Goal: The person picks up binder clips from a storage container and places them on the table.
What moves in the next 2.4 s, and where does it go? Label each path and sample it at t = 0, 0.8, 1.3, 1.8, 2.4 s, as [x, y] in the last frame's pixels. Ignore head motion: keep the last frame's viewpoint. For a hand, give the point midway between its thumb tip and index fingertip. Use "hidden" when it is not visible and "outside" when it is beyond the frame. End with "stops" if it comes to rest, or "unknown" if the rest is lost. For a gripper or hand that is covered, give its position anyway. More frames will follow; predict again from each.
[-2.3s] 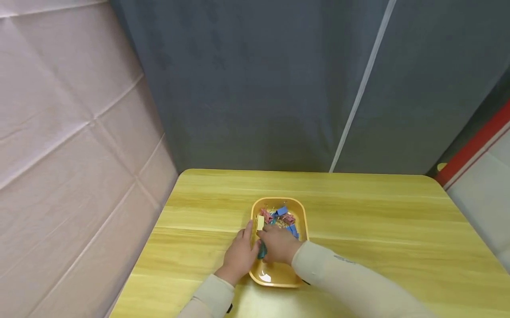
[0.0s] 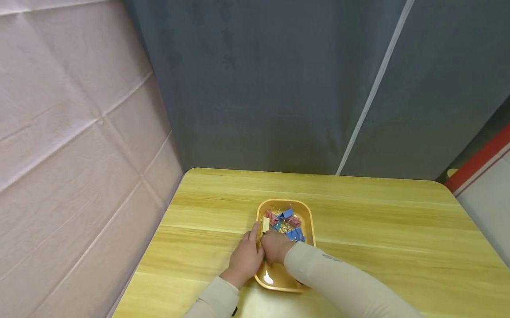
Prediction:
large teal binder clip: hidden [267, 252] [271, 247] [273, 241] [277, 235]
right hand: [269, 259] [270, 256] [269, 250] [271, 244] [275, 238]

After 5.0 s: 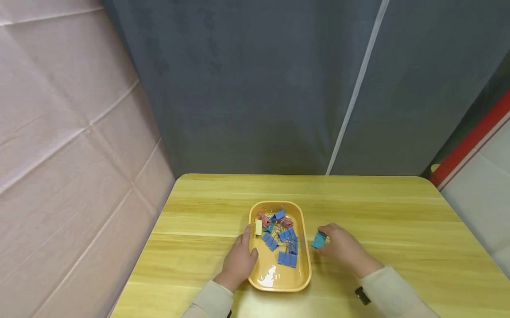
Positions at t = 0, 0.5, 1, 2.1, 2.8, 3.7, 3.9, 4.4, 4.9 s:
large teal binder clip: [320, 239] [323, 246] [322, 254] [316, 260] [314, 261] [315, 259] [314, 263] stops
right hand: [319, 242] [324, 249] [323, 257] [317, 264] [315, 266] [315, 261] [317, 254] [322, 242] [316, 235]

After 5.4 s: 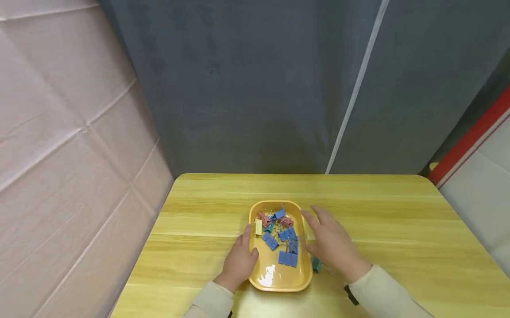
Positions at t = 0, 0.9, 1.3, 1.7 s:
right hand: [305, 229] [279, 229] [273, 227] [267, 228]

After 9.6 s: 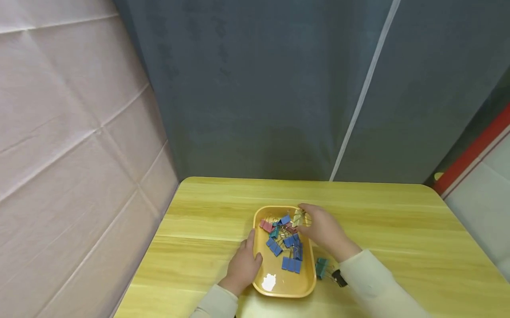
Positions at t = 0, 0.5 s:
pale yellow binder clip: [300, 218] [311, 224]
right hand: [299, 217] [312, 224]

